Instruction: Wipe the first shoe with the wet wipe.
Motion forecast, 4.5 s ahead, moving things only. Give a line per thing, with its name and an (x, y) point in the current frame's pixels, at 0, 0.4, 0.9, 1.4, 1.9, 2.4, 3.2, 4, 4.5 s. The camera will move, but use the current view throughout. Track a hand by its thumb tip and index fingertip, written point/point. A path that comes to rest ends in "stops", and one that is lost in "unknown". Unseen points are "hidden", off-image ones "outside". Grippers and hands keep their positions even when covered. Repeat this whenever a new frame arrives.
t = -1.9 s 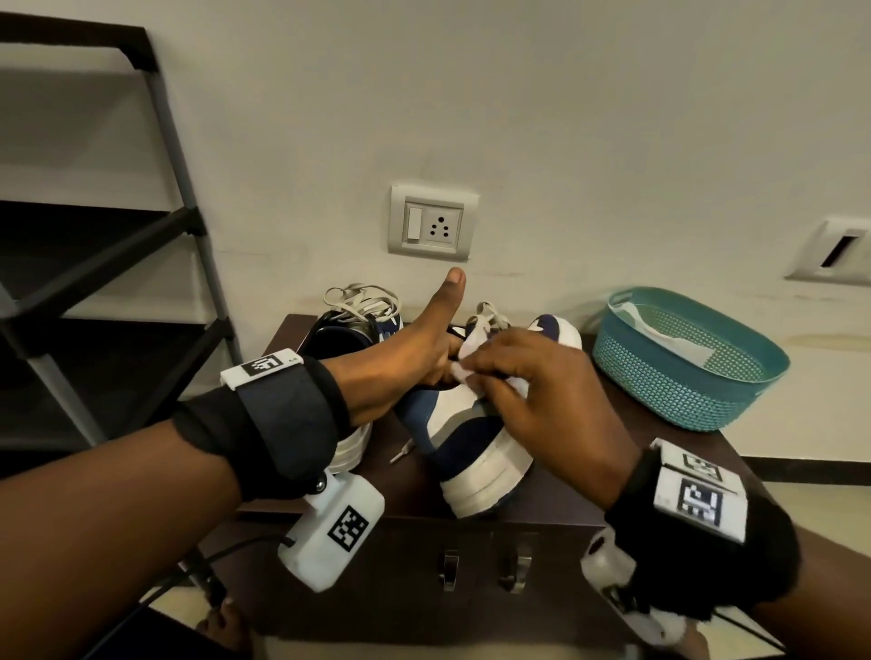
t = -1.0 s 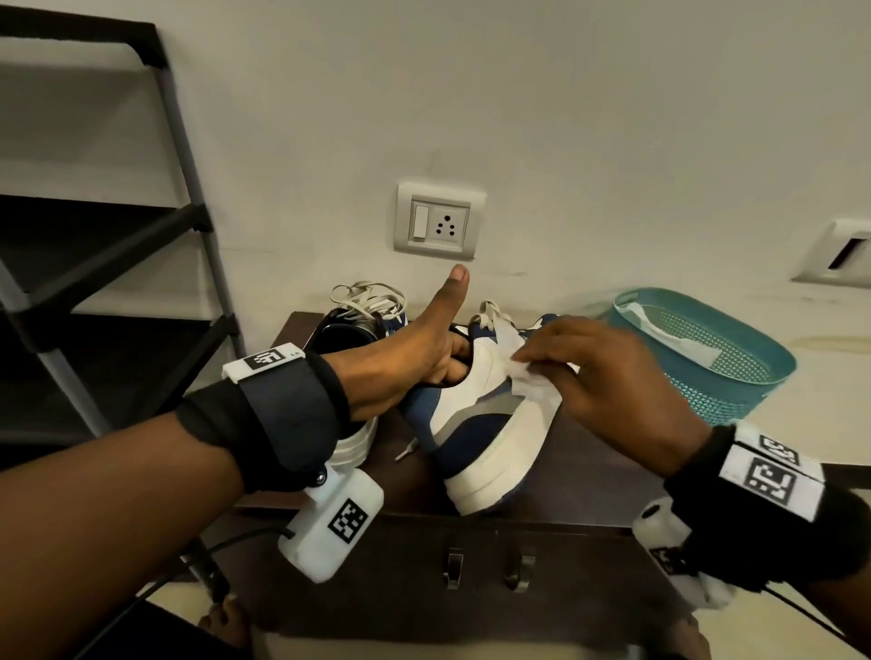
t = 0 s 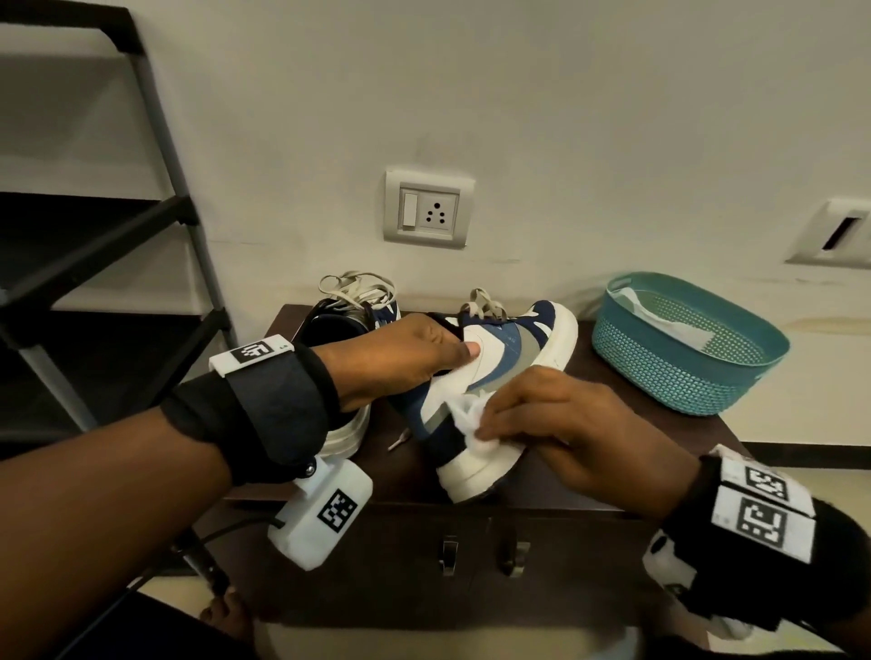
white wet wipe: (471, 418) (487, 412) (542, 347) (552, 328) (562, 335) (520, 340) (545, 327) (552, 320) (536, 318)
left hand: (474, 346)/(450, 382) (473, 348)/(451, 382) (475, 347)/(458, 378) (467, 345)/(458, 377) (459, 346)/(456, 376) (461, 344)/(452, 378) (456, 347)/(456, 377) (466, 350)/(451, 382) (479, 350)/(456, 379)
right hand: (516, 428)/(480, 427) (509, 442)/(486, 440) (559, 374)/(542, 370) (561, 341)/(547, 337) (577, 341)/(560, 338) (535, 359)/(517, 353) (563, 355)/(541, 350) (562, 329)/(544, 325) (554, 340)/(532, 336)

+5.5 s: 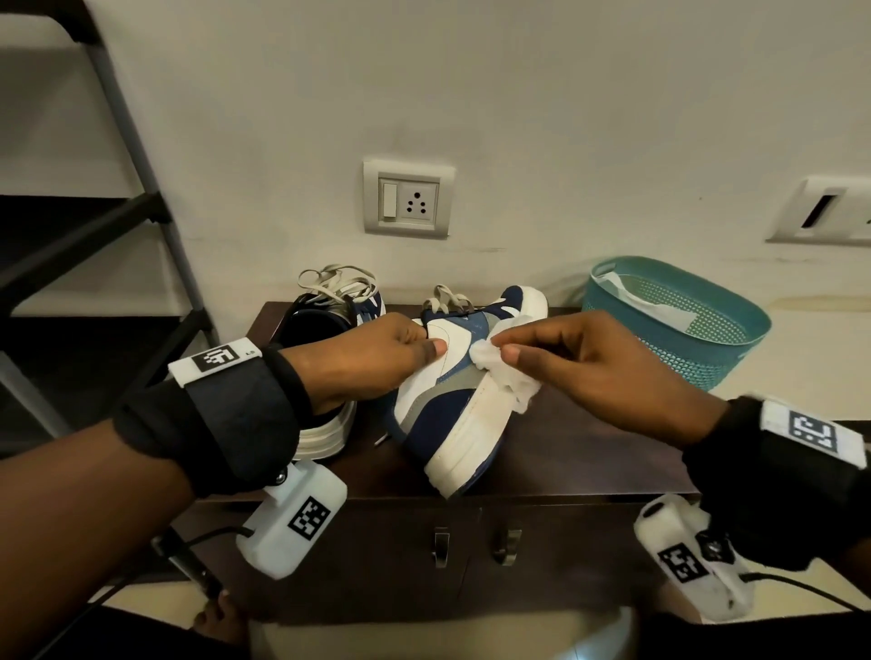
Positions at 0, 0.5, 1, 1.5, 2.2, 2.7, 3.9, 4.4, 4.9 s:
blue, grey and white sneaker: (463, 382) (464, 384) (476, 387) (481, 389) (481, 392) (473, 397) (453, 404) (479, 393) (475, 390)
white wet wipe: (501, 361) (492, 372) (501, 324) (498, 291) (487, 312) (468, 324) (423, 378) (513, 299) (534, 314)
left hand: (454, 340)/(425, 374) (456, 340)/(422, 375) (477, 341)/(454, 368) (482, 341)/(469, 367) (489, 344)/(463, 373) (476, 348)/(459, 375) (432, 306)/(455, 365) (475, 358)/(467, 377) (474, 356)/(475, 360)
right hand: (505, 355)/(487, 345) (513, 382)/(485, 372) (508, 313)/(484, 311) (512, 277)/(487, 272) (497, 312)/(479, 304) (476, 316)/(457, 303) (448, 393)/(426, 394) (525, 295)/(508, 292) (544, 312)/(529, 303)

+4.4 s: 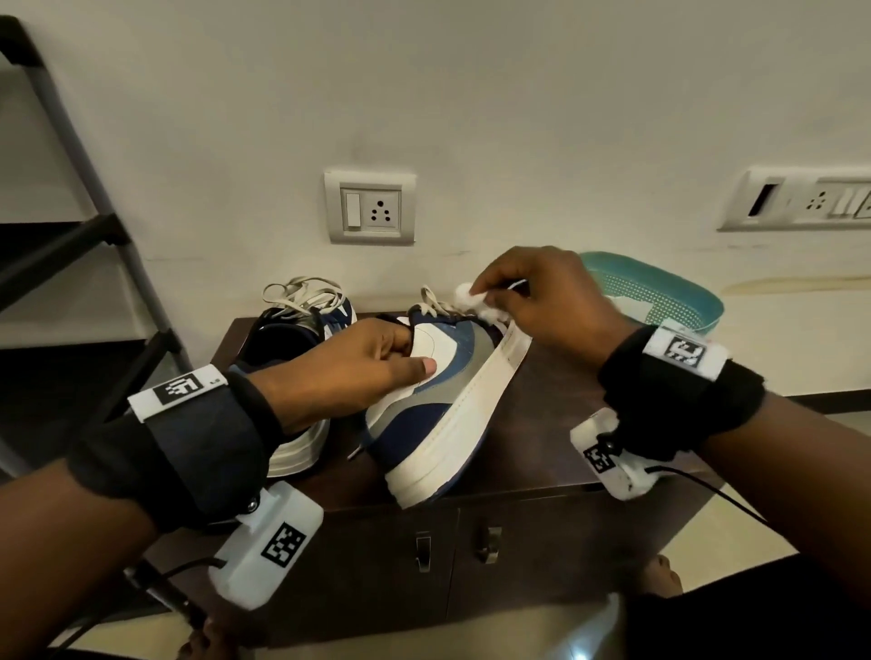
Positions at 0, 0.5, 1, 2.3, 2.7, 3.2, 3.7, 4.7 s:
white wet wipe: (476, 301) (498, 313) (503, 315) (499, 290) (494, 296) (492, 316) (493, 305) (508, 291)
left hand: (441, 360)/(435, 380) (438, 359)/(442, 363) (418, 361)/(432, 360) (436, 362)/(429, 371) (433, 363)/(431, 368) (431, 361)/(420, 370) (426, 362)/(419, 375) (430, 361)/(413, 373)
right hand: (487, 296)/(470, 294) (507, 311)/(492, 303) (521, 316)/(502, 309) (510, 288)/(502, 287) (503, 294)/(494, 294) (506, 309)/(486, 311) (516, 299)/(493, 302) (517, 280)/(500, 280)

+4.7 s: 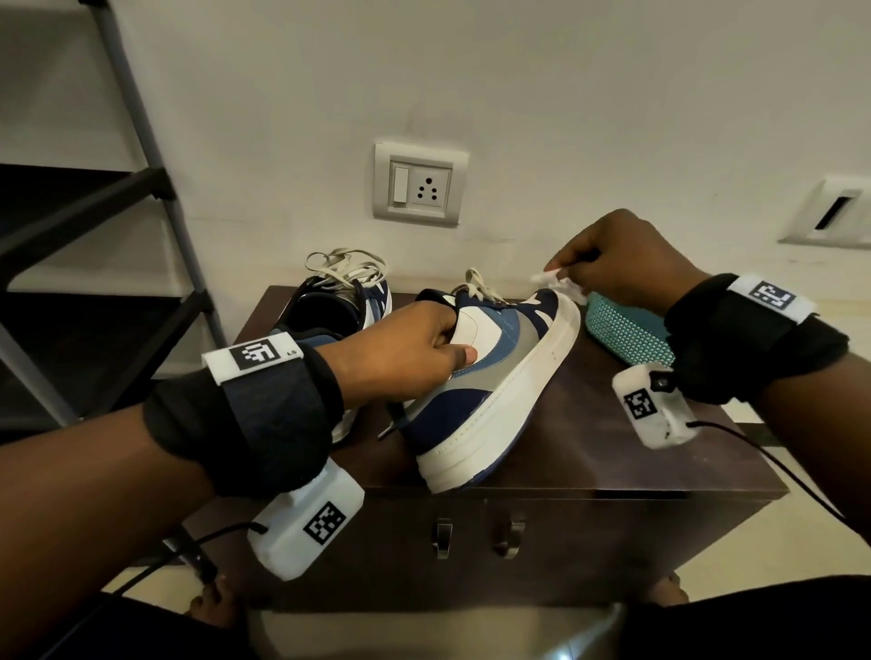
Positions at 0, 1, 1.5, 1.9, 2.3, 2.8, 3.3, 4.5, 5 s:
white wet wipe: (557, 283) (552, 313) (550, 327) (548, 324) (533, 311) (518, 302) (537, 307) (538, 298) (539, 289)
right hand: (568, 273)/(550, 271) (561, 306)/(544, 304) (561, 321)/(539, 322) (559, 321)/(538, 320) (543, 320)/(527, 312) (534, 301)/(510, 300) (550, 303)/(532, 302) (561, 296)/(542, 297) (561, 290)/(545, 291)

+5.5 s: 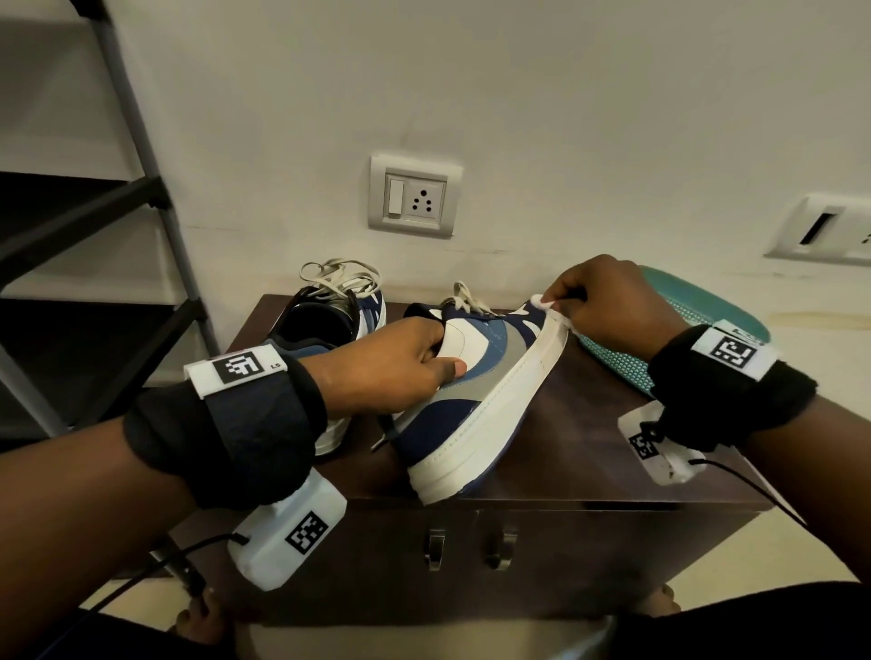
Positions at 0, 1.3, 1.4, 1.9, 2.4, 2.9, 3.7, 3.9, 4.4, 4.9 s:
blue, grey and white sneaker: (476, 389) (469, 389) (467, 388) (465, 388) (463, 386) (465, 387) (458, 393) (452, 399) (441, 412) (459, 397)
white wet wipe: (546, 305) (550, 364) (551, 342) (518, 378) (473, 428) (412, 506) (485, 340) (465, 353) (408, 386) (469, 406)
left hand: (467, 360)/(450, 368) (472, 361)/(450, 371) (473, 361)/(450, 369) (463, 363)/(452, 371) (461, 358)/(455, 366) (459, 357)/(456, 370) (449, 311)/(417, 360) (454, 300)/(434, 349) (450, 305)/(434, 350) (450, 306)/(423, 348)
right hand: (557, 302)/(545, 304) (556, 352)/(540, 355) (562, 336)/(546, 334) (532, 384)/(515, 380) (502, 428)/(478, 424) (460, 513)/(420, 512) (510, 346)/(489, 336) (466, 390)/(436, 388) (452, 413)/(413, 413) (504, 400)/(473, 411)

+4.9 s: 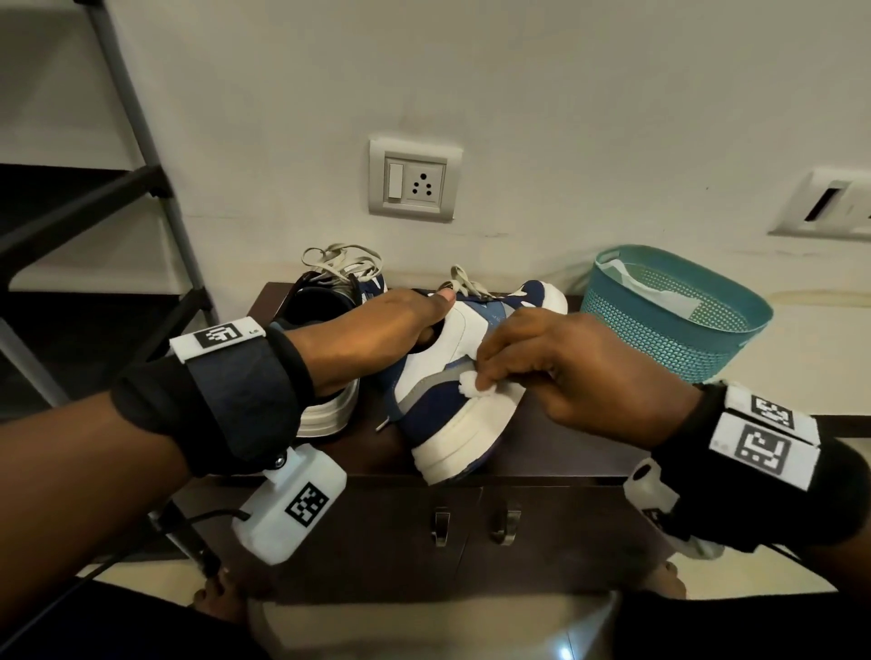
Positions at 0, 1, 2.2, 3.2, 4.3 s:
white wet wipe: (472, 384) (497, 307) (422, 336) (403, 364) (457, 300)
left hand: (452, 287)/(426, 328) (454, 314)/(430, 352) (440, 269)/(450, 343) (434, 239)/(432, 343) (456, 243)/(432, 348)
right hand: (506, 376)/(476, 389) (508, 307)/(488, 306) (450, 348)/(425, 352) (451, 370)/(413, 377) (480, 306)/(458, 301)

